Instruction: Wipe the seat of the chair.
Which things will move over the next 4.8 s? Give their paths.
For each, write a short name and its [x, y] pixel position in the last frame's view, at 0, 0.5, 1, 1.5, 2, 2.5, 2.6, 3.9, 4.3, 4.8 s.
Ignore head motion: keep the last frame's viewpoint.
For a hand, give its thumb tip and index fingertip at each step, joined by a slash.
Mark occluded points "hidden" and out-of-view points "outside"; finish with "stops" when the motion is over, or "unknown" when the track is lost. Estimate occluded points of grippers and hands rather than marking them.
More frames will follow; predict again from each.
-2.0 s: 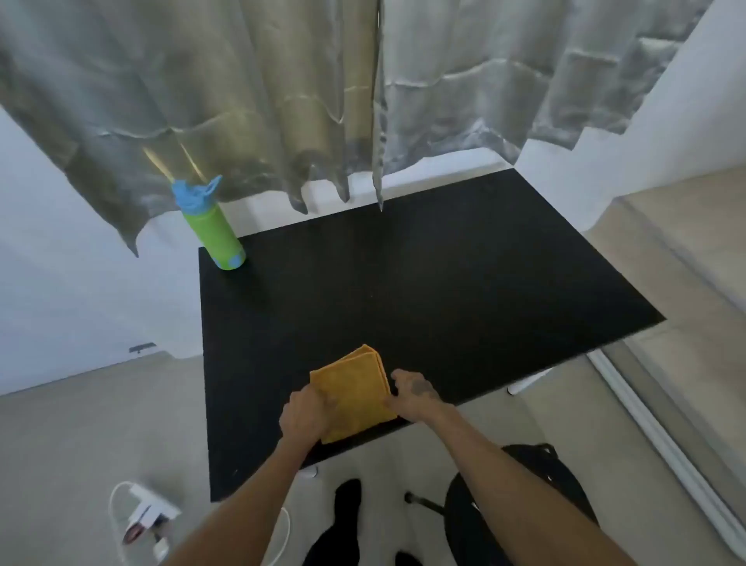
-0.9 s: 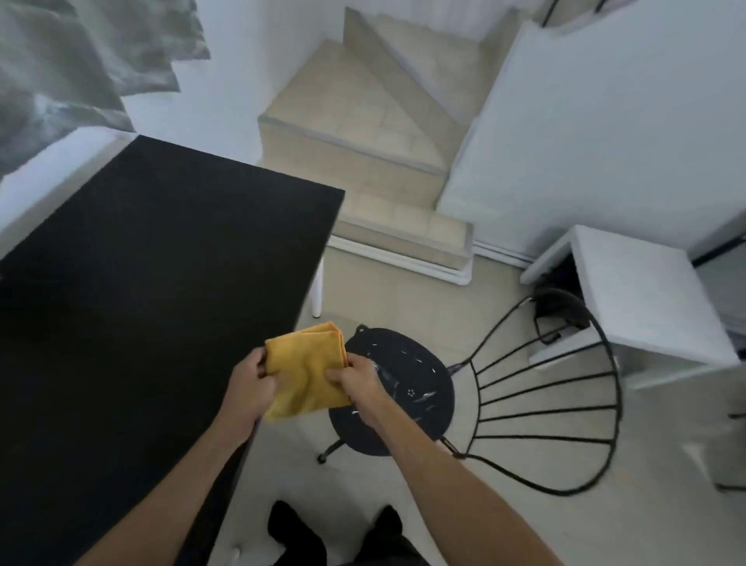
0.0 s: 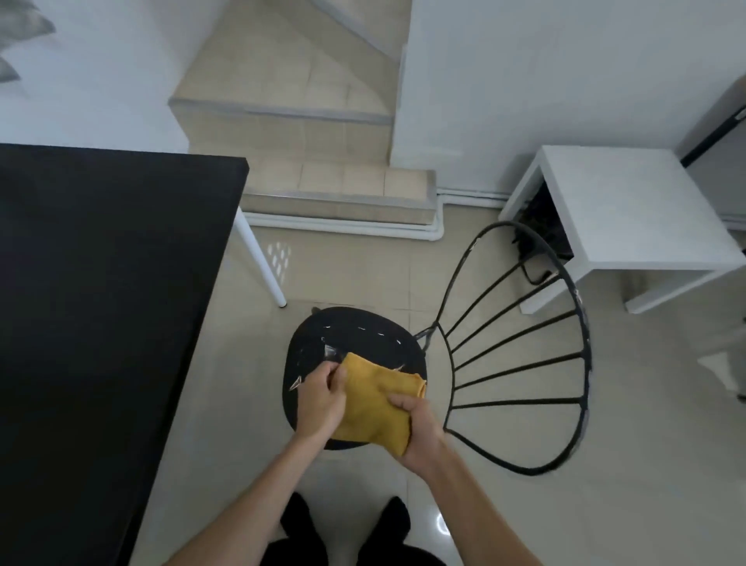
yellow cleaning rag: [375, 403] [375, 340] [324, 335] [343, 328] [308, 370] [303, 381] [311, 369] [299, 363] [306, 419] [316, 413]
left hand: [343, 364]/[348, 373] [277, 357]/[281, 364] [287, 356]/[295, 355] [285, 369]/[291, 368] [281, 397]/[289, 390] [284, 397]/[290, 390] [283, 396]/[289, 388] [283, 395]/[292, 392] stops
right hand: [385, 399]/[382, 390] [370, 325]/[374, 328] [299, 344]/[309, 322] [326, 332]/[335, 312] [295, 382]/[292, 359] [292, 393]/[286, 372] [302, 379]/[298, 356] [281, 375]/[288, 350] [293, 437]/[292, 406] [309, 429]/[303, 400]

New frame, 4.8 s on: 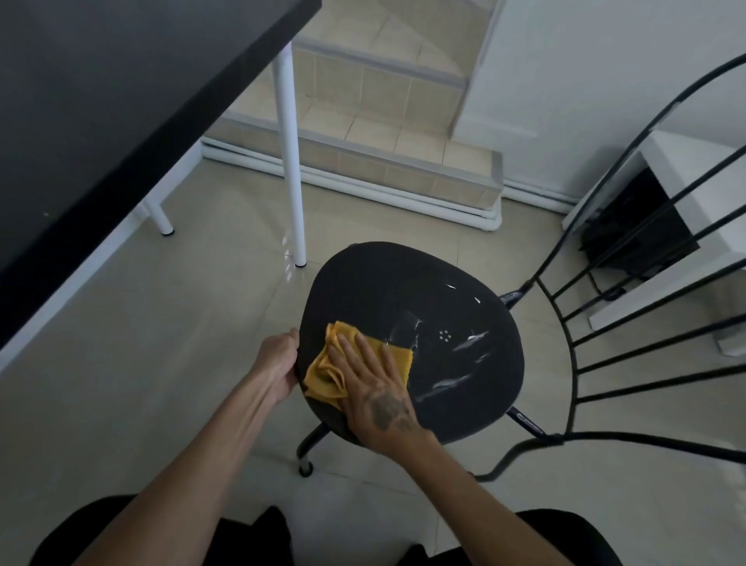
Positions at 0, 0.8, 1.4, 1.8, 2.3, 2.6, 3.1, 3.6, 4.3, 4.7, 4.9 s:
yellow cleaning rag: [353, 365] [361, 342] [363, 360] [390, 345] [444, 332] [451, 376] [474, 363] [422, 319] [483, 322] [475, 364] [444, 324]
left hand: [300, 336]/[318, 342] [289, 346]/[303, 343] [293, 330]/[307, 346] [301, 321]/[301, 339] [314, 323]/[300, 312] [381, 328]/[374, 299] [391, 330]/[379, 308] [359, 326]/[350, 295] [367, 323]/[351, 298] [363, 325]/[351, 300] [360, 324]/[349, 299]
right hand: [338, 388]/[336, 341] [346, 361]/[350, 316] [342, 385]/[342, 336] [372, 364]/[377, 320] [417, 340]/[431, 302] [437, 394]/[442, 347] [465, 378]/[468, 335] [410, 337]/[408, 294] [463, 328]/[477, 292] [465, 378]/[465, 336] [427, 338]/[438, 293]

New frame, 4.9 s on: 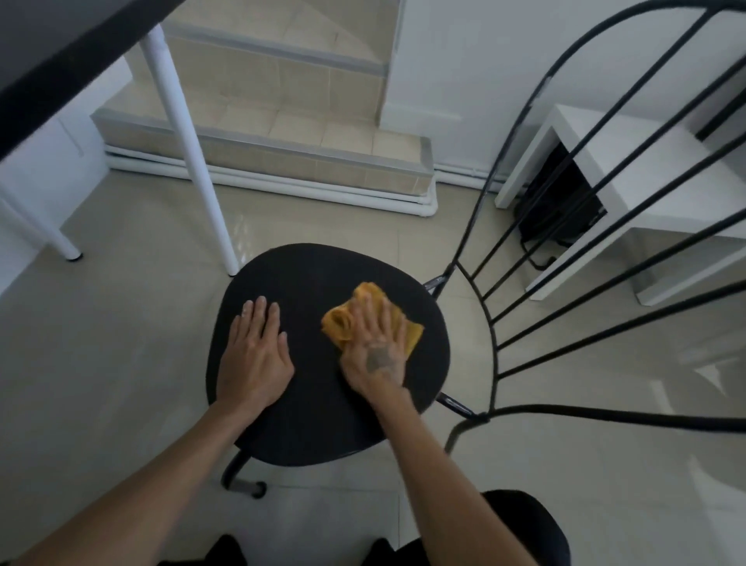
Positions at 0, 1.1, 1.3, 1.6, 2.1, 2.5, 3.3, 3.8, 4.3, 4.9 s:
yellow cleaning rag: [369, 321] [379, 271] [297, 264] [366, 272] [386, 378] [407, 374] [405, 398] [450, 422] [450, 415] [443, 429]
left hand: [280, 334]/[268, 308] [286, 332]/[272, 304] [283, 331]/[268, 305] [284, 331]/[266, 311] [296, 338]/[293, 303] [343, 346]/[337, 318] [343, 342]/[336, 317] [405, 384]/[405, 350] stops
right hand: [354, 337]/[360, 290] [360, 280]/[368, 249] [287, 276]/[267, 243] [348, 286]/[352, 253] [368, 403]/[377, 354] [393, 394]/[402, 342] [403, 421]/[394, 372] [439, 443]/[465, 394] [444, 435]/[466, 389] [433, 440]/[459, 398]

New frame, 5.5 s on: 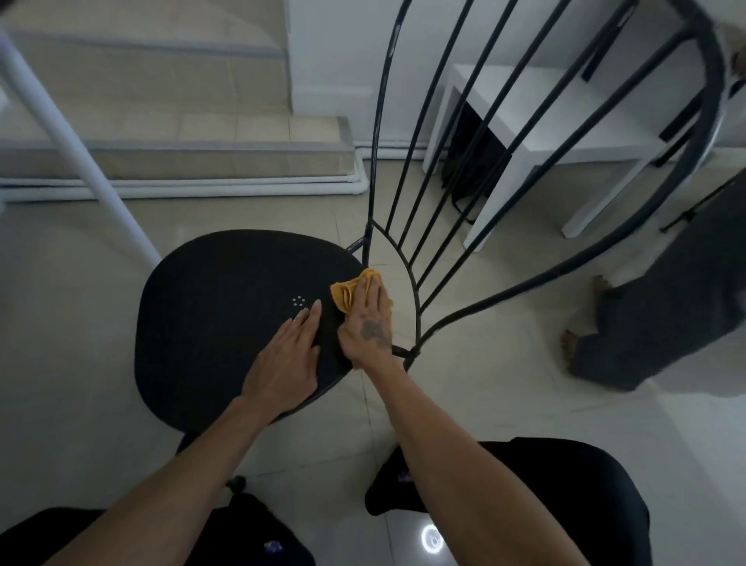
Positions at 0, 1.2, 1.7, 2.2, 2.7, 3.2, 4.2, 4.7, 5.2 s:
yellow cleaning rag: [356, 293] [361, 316] [331, 252] [345, 247] [351, 258] [343, 246] [368, 333] [380, 355] [376, 341]
left hand: [317, 343]/[311, 301] [308, 313]/[301, 271] [297, 297]/[287, 274] [298, 294]/[288, 266] [298, 296]/[287, 273] [298, 294]/[288, 269] [312, 317]/[304, 284] [331, 366]/[331, 323] [342, 368]/[330, 322]
right hand: [343, 318]/[368, 276] [347, 341]/[375, 294] [324, 267]/[332, 231] [339, 252]/[347, 227] [344, 241]/[356, 262] [323, 239]/[348, 230] [353, 368]/[364, 320] [373, 386]/[385, 335] [372, 370]/[384, 328]

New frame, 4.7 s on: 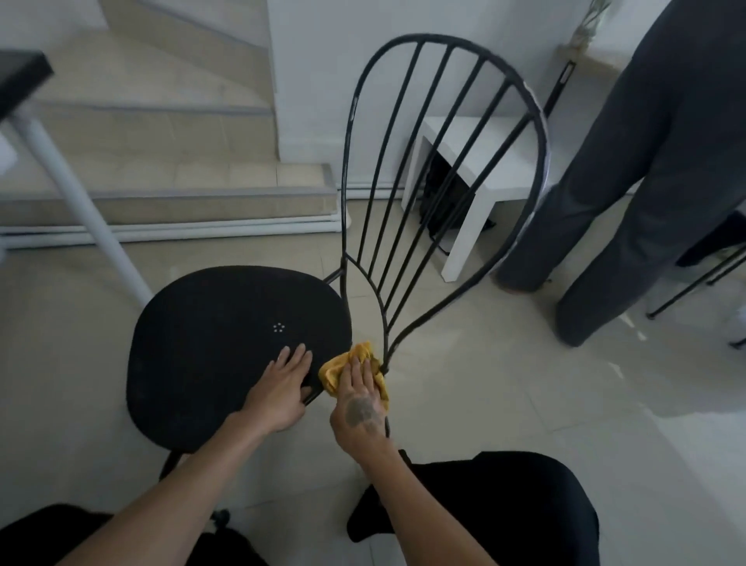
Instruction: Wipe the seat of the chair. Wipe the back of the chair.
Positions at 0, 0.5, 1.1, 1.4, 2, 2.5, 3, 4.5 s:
yellow cleaning rag: [352, 371] [349, 359] [353, 360] [358, 413] [546, 154] [512, 183] [477, 266] [380, 359]
left hand: [307, 383]/[307, 344] [317, 385]/[307, 343] [310, 391]/[314, 347] [313, 382]/[316, 350] [464, 165]/[472, 185] [479, 166]/[473, 188] [481, 179]/[475, 203] [412, 291]/[409, 297]
right hand: [346, 401]/[356, 353] [345, 386]/[356, 347] [354, 382]/[360, 342] [372, 392]/[353, 402] [652, 67]/[543, 102] [563, 102]/[530, 167] [520, 230]/[488, 269] [400, 342]/[391, 354]

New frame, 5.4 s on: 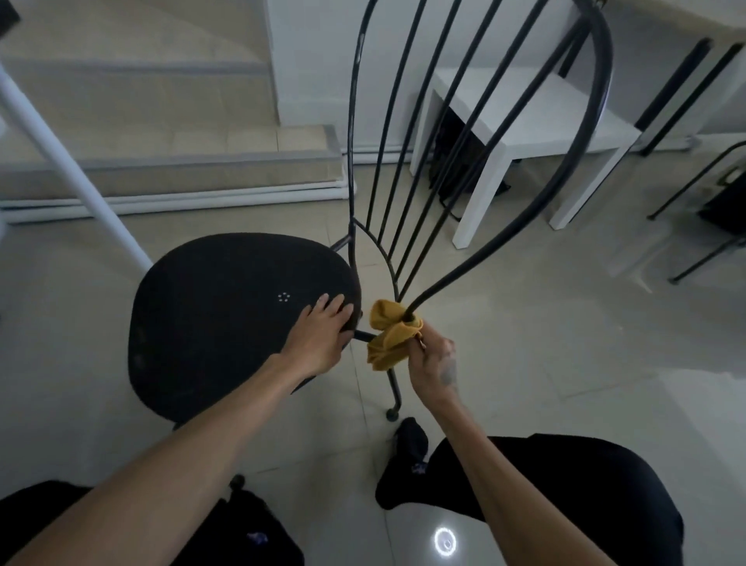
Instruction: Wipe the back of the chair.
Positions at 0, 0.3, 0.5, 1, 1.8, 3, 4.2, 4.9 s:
yellow cleaning rag: [393, 334] [425, 364] [390, 351] [389, 352] [383, 359] [418, 362] [401, 389] [383, 368]
left hand: [350, 329]/[350, 303] [346, 329]/[348, 303] [347, 330]/[350, 305] [347, 328]/[348, 302] [348, 328]/[351, 302] [349, 329]/[351, 302] [351, 331]/[357, 304] [361, 380]/[370, 349]
right hand: [411, 326]/[400, 338] [446, 359]/[438, 347] [400, 343]/[386, 333] [403, 341]/[380, 335] [406, 333]/[372, 346] [435, 338]/[416, 352] [411, 352]/[395, 373] [403, 352]/[381, 331]

